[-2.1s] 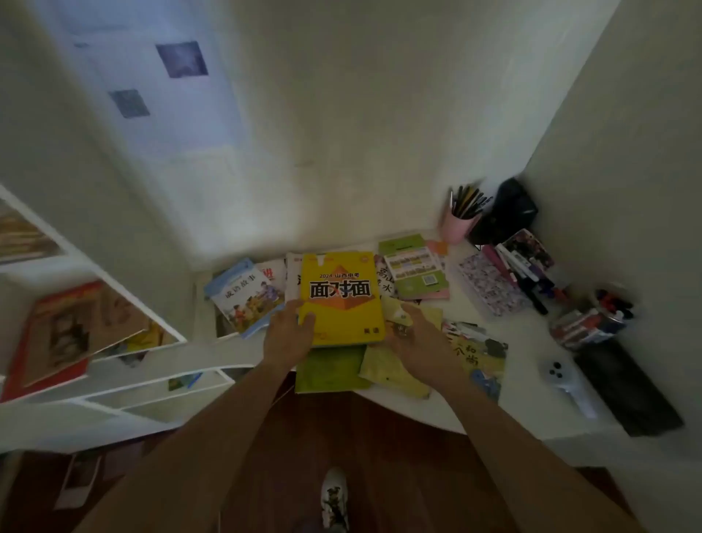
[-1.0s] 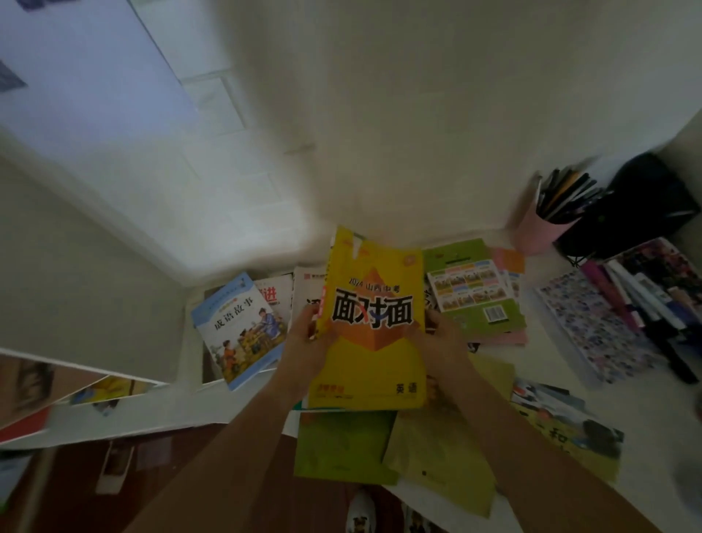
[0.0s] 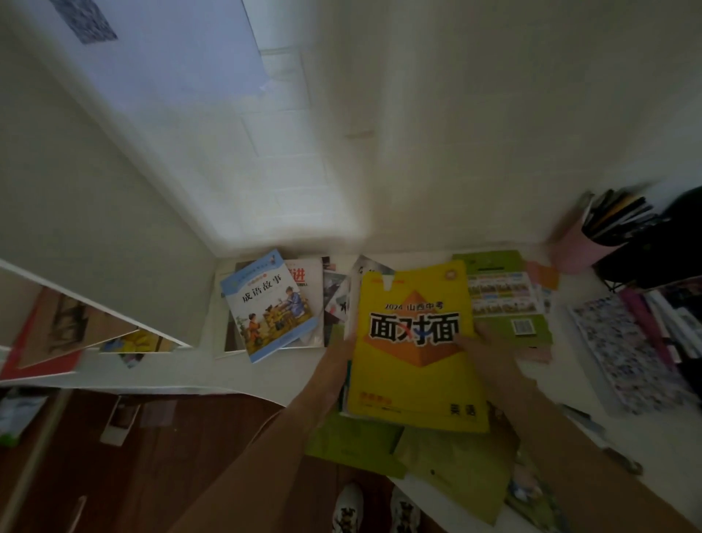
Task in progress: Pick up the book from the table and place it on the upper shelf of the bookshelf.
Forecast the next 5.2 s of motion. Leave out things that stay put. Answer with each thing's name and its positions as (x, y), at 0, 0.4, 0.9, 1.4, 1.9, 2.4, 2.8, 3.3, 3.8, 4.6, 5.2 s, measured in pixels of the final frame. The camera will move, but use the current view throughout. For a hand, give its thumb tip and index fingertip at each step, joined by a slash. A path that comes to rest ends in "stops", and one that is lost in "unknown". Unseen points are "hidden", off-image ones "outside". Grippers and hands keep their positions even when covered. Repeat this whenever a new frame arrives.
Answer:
yellow workbook: (415, 346) (429, 347) (498, 338) (472, 355) outside hidden hidden hidden hidden hidden hidden
white and teal history workbook: (350, 324) (386, 322) (410, 280) (464, 299) outside hidden hidden hidden hidden hidden hidden
left hand: (368, 333)/(369, 329) (404, 363)/(381, 324) (416, 341)/(406, 300) (419, 361)/(413, 330) outside unknown
right hand: (451, 332)/(452, 318) (463, 324)/(458, 326) (525, 347)/(534, 310) (481, 374)/(494, 332) (223, 280)/(208, 173) unknown

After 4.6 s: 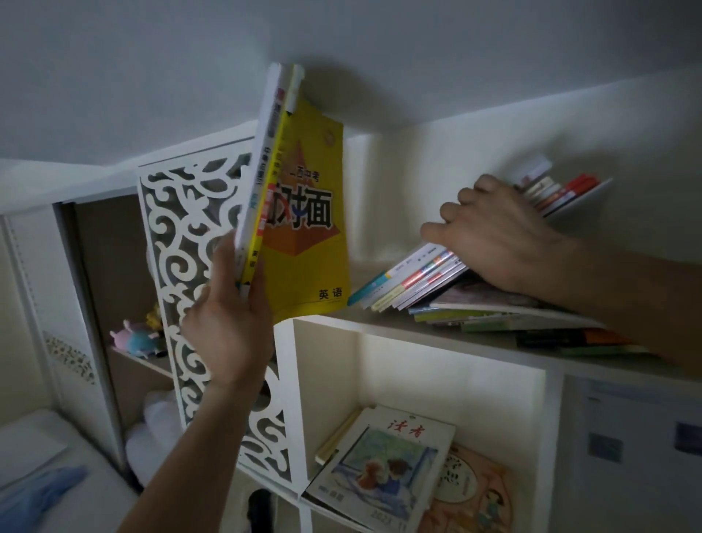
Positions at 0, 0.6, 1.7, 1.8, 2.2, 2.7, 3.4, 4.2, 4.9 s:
yellow workbook: (298, 211) (354, 215) (287, 194) (284, 190) (283, 194) (281, 192) (283, 224) stops
white and teal history workbook: (258, 181) (307, 192) (278, 188) (277, 186) (275, 195) (275, 190) (277, 224) stops
bunch of thin workbooks with white and red spines: (461, 247) (425, 236) (323, 225) (320, 225) (317, 216) (315, 222) (309, 220) (305, 222) (321, 222)
brown textbook with white spine: (426, 273) (383, 270) (307, 212) (302, 205) (303, 184) (303, 203) (305, 216) (302, 217) (311, 222)
left hand: (248, 262)/(230, 239) (319, 250)/(313, 248) (316, 236)/(295, 207) (313, 238)/(291, 206) (324, 245)/(310, 204) (313, 253)/(297, 215) (305, 269)/(298, 232) (327, 270)/(295, 226) (316, 239)/(318, 240)
right hand: (452, 245)/(432, 233) (419, 229)/(394, 228) (341, 216)/(368, 148) (328, 218)/(350, 186) (319, 216)/(352, 214) (300, 247)/(340, 218) (305, 253)/(339, 224) (309, 255)/(328, 229) (323, 254)/(336, 222)

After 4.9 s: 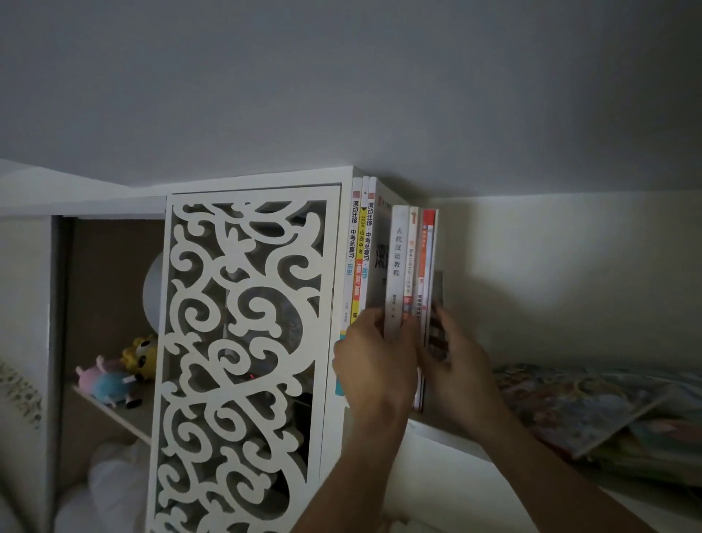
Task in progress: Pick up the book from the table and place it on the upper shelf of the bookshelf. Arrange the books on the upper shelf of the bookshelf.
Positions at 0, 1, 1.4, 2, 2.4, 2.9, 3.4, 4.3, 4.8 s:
bunch of thin workbooks with white and red spines: (421, 297) (454, 297) (435, 297) (427, 297) (404, 292) stops
brown textbook with white spine: (395, 291) (403, 294) (353, 285) (346, 322) (449, 313) (431, 294) (430, 301) (418, 295) (418, 295)
small red children's encyclopedia: (576, 407) (576, 407) (576, 407) (576, 407) (576, 407) (576, 407) (497, 403) (456, 314) (481, 323)
small teal and orange children's books: hidden (677, 401) (677, 401) (677, 401) (677, 401) (677, 401) (677, 401) (677, 401) outside
left hand: (402, 313)/(399, 314) (413, 322)/(394, 268) (324, 325)/(293, 287) (308, 371)/(241, 321) (430, 321)/(407, 293) (423, 332)/(430, 279) (437, 337)/(414, 284) (489, 330)/(473, 324) (474, 337)/(469, 310)
right hand: (406, 333)/(419, 294) (416, 336)/(449, 304) (396, 332)/(431, 309) (438, 309)/(437, 314) (468, 319)/(489, 308) (416, 342)/(420, 306) (519, 423)/(535, 404) (488, 401)/(480, 393) outside

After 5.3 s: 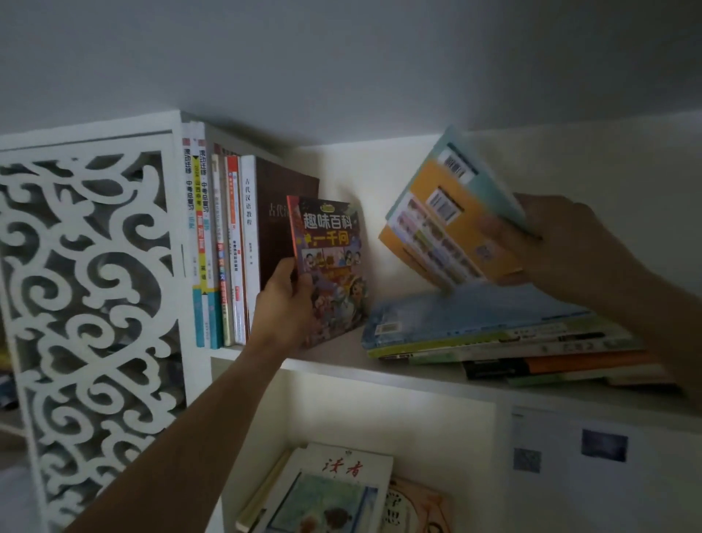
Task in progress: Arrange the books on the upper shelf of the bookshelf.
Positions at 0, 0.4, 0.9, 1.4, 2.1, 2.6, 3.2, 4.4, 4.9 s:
small red children's encyclopedia: (329, 269) (282, 223) (281, 183) (287, 227) (286, 227) (282, 246) (278, 254) stops
small teal and orange children's books: (461, 220) (329, 274) (333, 229) (326, 266) (320, 260) (319, 262) (309, 257) (296, 255) (296, 255)
bunch of blue, green and cream books: (477, 324) (477, 324) (477, 324) (477, 324) (477, 324) (477, 324) (477, 324) (524, 331) (434, 243)
left hand: (306, 268)/(310, 262) (290, 240)/(319, 254) (303, 245)/(294, 219) (314, 256)/(289, 231) (321, 280)/(294, 265) (309, 300)/(288, 279) (304, 309)/(293, 300) (445, 349)/(454, 286) (424, 292)/(382, 260)
right hand: (483, 207)/(484, 218) (355, 321)/(337, 291) (350, 243)/(340, 232) (334, 253)/(330, 252) (275, 241)/(322, 193) (272, 276)/(314, 230) (305, 278)/(316, 277) (571, 353)/(566, 291) (467, 207)/(488, 168)

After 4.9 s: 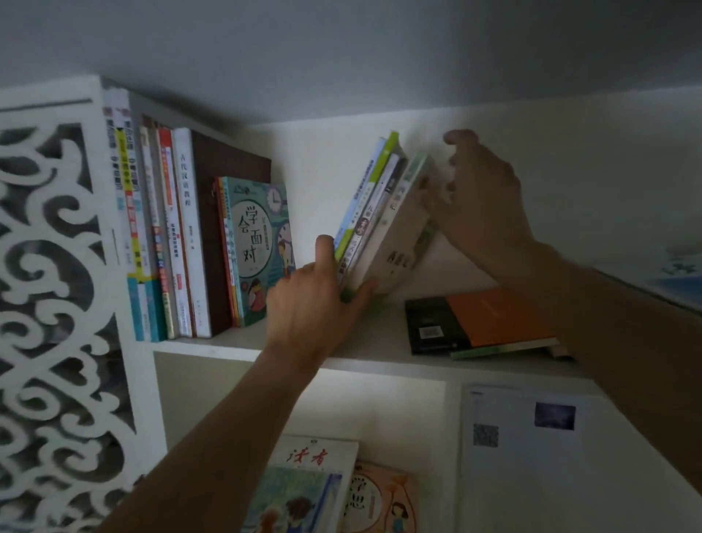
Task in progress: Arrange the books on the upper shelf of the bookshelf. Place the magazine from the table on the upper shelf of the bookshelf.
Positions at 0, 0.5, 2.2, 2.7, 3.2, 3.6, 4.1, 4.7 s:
small red children's encyclopedia: (227, 253) (227, 253) (194, 182) (168, 193) (135, 207) (298, 201) (274, 219) (274, 278)
small teal and orange children's books: (259, 247) (259, 247) (229, 211) (223, 238) (215, 276) (327, 232) (303, 251) (305, 257)
bunch of blue, green and cream books: (378, 220) (272, 232) (296, 244) (235, 239) stops
left hand: (378, 274)/(335, 243) (314, 257)/(254, 249) (215, 231)/(199, 227) unknown
right hand: (419, 186)/(440, 146) (266, 236)/(289, 236) (258, 261)/(297, 213) (191, 267)/(246, 211) (298, 206)/(296, 222) (318, 234)/(337, 219) (295, 242)/(298, 246) (408, 277)/(404, 263)

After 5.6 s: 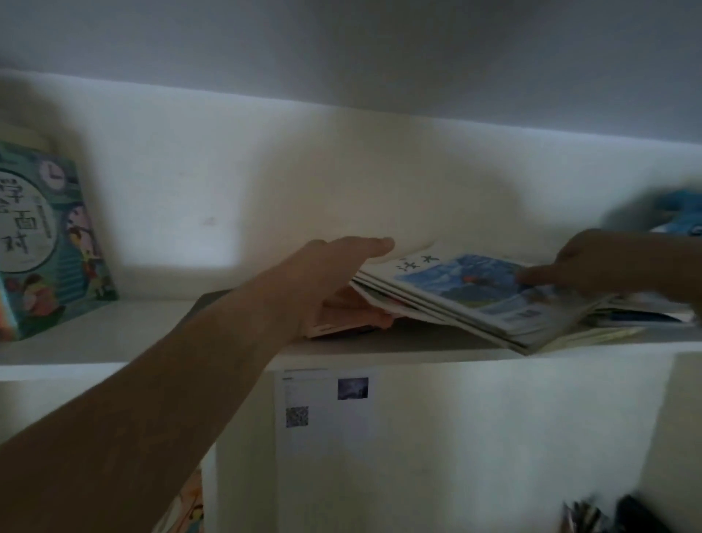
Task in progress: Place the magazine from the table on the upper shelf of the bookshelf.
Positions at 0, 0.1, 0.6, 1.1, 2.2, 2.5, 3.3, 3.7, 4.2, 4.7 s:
small red children's encyclopedia: (5, 270) (5, 270) (5, 270) (5, 270) (5, 270) (5, 270) (5, 270) outside (137, 212) (118, 233)
small teal and orange children's books: (44, 242) (44, 242) (44, 242) (44, 242) (44, 242) (44, 242) (44, 242) (25, 228) (163, 177) (130, 201)
stack of magazines with blue cyclist cover: (477, 291) (484, 291) (384, 247) outside outside outside outside outside outside outside
left hand: (399, 245)/(378, 271) (409, 256)/(393, 271) (315, 249)/(310, 226) outside/(290, 522) outside outside unknown
right hand: (503, 280)/(568, 298) (496, 272)/(562, 279) (489, 211)/(482, 245) outside/(431, 532) outside outside outside/(10, 228) outside/(28, 206) (104, 200)/(132, 192) (85, 228)/(115, 216)

